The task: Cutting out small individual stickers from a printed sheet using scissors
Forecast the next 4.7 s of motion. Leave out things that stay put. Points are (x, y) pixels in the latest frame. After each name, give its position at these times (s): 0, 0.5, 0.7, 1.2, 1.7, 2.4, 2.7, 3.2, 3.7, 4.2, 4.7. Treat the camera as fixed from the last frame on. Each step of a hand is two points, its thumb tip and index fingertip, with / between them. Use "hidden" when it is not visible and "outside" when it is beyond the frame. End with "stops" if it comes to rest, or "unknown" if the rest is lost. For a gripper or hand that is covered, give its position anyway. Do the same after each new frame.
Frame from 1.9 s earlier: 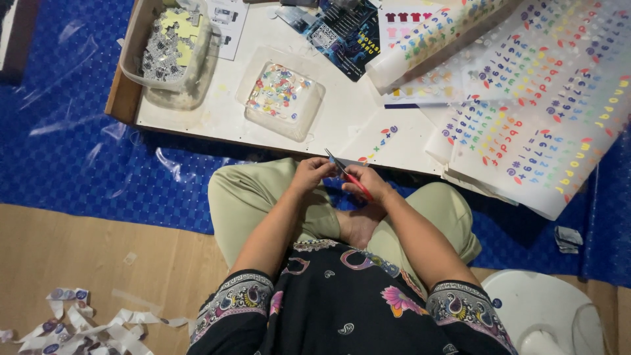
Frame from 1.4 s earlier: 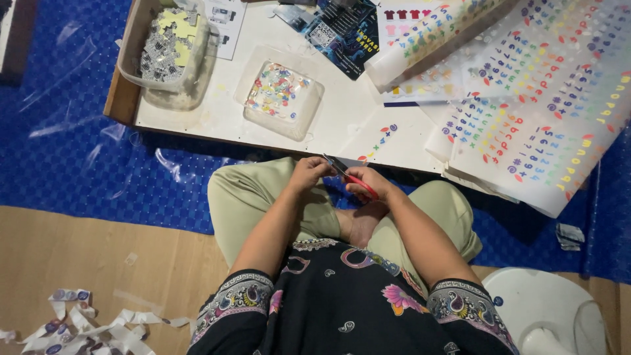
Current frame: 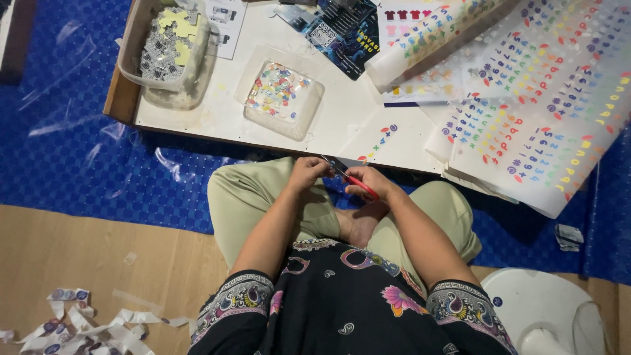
red-handled scissors: (348, 177) (348, 176) (348, 176) (346, 176) (346, 175) (345, 175) (344, 175) (344, 175) (344, 175) (360, 165) (377, 165)
small blue sticker piece: (330, 165) (332, 166) (332, 166) (333, 166) (332, 166) (333, 166) (333, 165) (332, 165) (332, 165) (331, 161) (282, 112)
left hand: (329, 165)/(330, 167) (329, 165)/(331, 166) (330, 164)/(331, 167) (331, 166)/(332, 167) (328, 161)/(328, 162) (327, 163)/(329, 165) (328, 164)/(329, 166) (330, 163)/(330, 165) (329, 164)/(330, 166) (328, 165)/(329, 165) (281, 121)/(278, 114)
right hand: (343, 193)/(345, 184) (342, 191)/(344, 183) (342, 191)/(344, 183) (340, 189)/(342, 181) (341, 188)/(342, 180) (340, 190)/(342, 181) (339, 189)/(340, 181) (337, 189)/(340, 180) (338, 189)/(340, 180) (350, 175)/(353, 167) (369, 174)/(377, 163)

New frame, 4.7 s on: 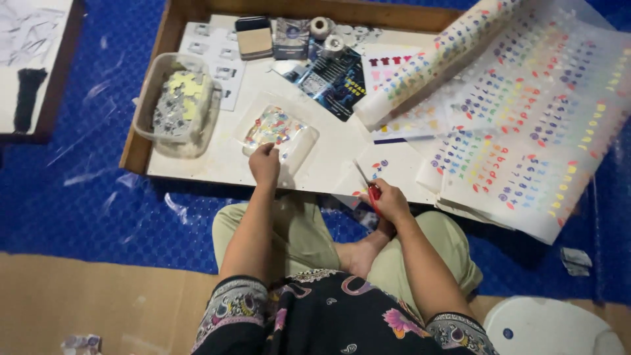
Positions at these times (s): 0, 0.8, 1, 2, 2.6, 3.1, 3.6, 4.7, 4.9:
red-handled scissors: (370, 187) (363, 183) (362, 181) (338, 195) (336, 191) (358, 179) (373, 170) (371, 171) (360, 177)
narrow strip of colourful stickers: (370, 180) (362, 158) (371, 163) (328, 148) (325, 146) (339, 167) (330, 148) (347, 164) (339, 171)
left hand: (276, 152)/(273, 146) (333, 184)/(335, 174) (343, 193)/(344, 183) (323, 171)/(320, 162) (318, 159)/(310, 152) (308, 179)/(312, 163) (302, 167)/(302, 147) (304, 158)/(296, 150) (336, 182)/(331, 181)
right hand: (363, 196)/(370, 185) (353, 182)/(356, 180) (350, 182)/(358, 177) (328, 200)/(331, 192) (325, 194)/(329, 189) (351, 174)/(349, 172) (355, 174)/(366, 163) (352, 173)/(364, 165) (343, 179)/(355, 170)

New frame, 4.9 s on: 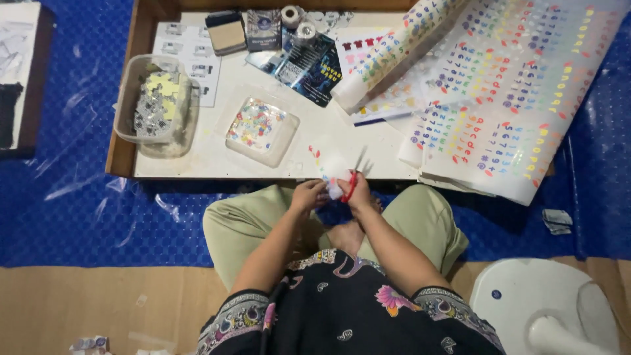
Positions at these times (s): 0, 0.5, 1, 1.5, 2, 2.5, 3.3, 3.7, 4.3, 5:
red-handled scissors: (354, 177) (325, 208) (327, 198) (328, 196) (328, 194) (329, 192) (328, 192) (328, 190) (331, 188) (336, 183)
narrow strip of colourful stickers: (326, 171) (306, 150) (312, 157) (311, 154) (309, 155) (314, 159) (314, 168) (313, 165) (320, 170) (328, 175)
left hand: (330, 184)/(326, 184) (301, 162)/(296, 155) (310, 171)/(302, 161) (308, 170)/(301, 158) (309, 170)/(302, 159) (313, 172)/(309, 160) (306, 157)/(299, 153) (310, 161)/(303, 151) (316, 169)/(309, 155) (324, 178)/(321, 164)
right hand: (336, 180)/(348, 171) (316, 217)/(320, 214) (316, 198)/(321, 199) (318, 196)/(322, 198) (318, 197)/(323, 198) (319, 195)/(323, 195) (319, 197)/(323, 196) (319, 196)/(323, 195) (320, 192)/(326, 188) (324, 187)/(327, 180)

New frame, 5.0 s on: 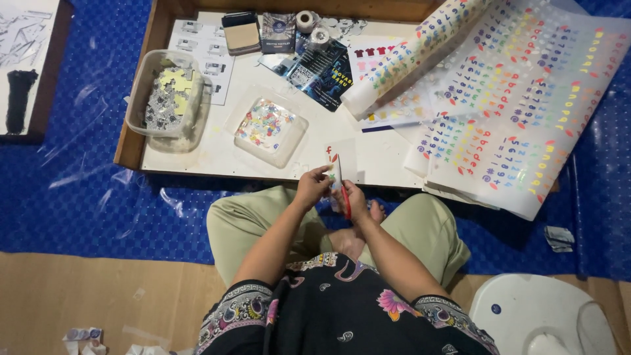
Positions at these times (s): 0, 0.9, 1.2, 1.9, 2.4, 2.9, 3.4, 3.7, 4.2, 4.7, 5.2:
red-handled scissors: (343, 187) (348, 184) (349, 181) (355, 179) (359, 177) (360, 176) (342, 188) (359, 177) (384, 173) (346, 203) (328, 199)
narrow strip of colourful stickers: (335, 178) (339, 186) (341, 185) (342, 192) (329, 180) (322, 175) (317, 172) (331, 180) (344, 180) (319, 168) (327, 169)
left hand: (331, 182)/(329, 167) (340, 192)/(337, 181) (338, 194)/(337, 183) (336, 198)/(338, 188) (326, 184)/(323, 175) (321, 178)/(315, 178) (320, 175)/(321, 168) (324, 189)/(324, 190) (319, 191)/(319, 188) (295, 179)/(295, 175) (305, 182)/(305, 182)
right hand: (331, 191)/(334, 184) (335, 187)/(338, 182) (335, 185)/(340, 181) (344, 177)/(348, 179) (345, 180)/(353, 173) (346, 182)/(355, 170) (330, 195)/(334, 185) (345, 180)/(350, 172) (370, 173)/(381, 166) (332, 205)/(336, 202) (317, 205)/(320, 204)

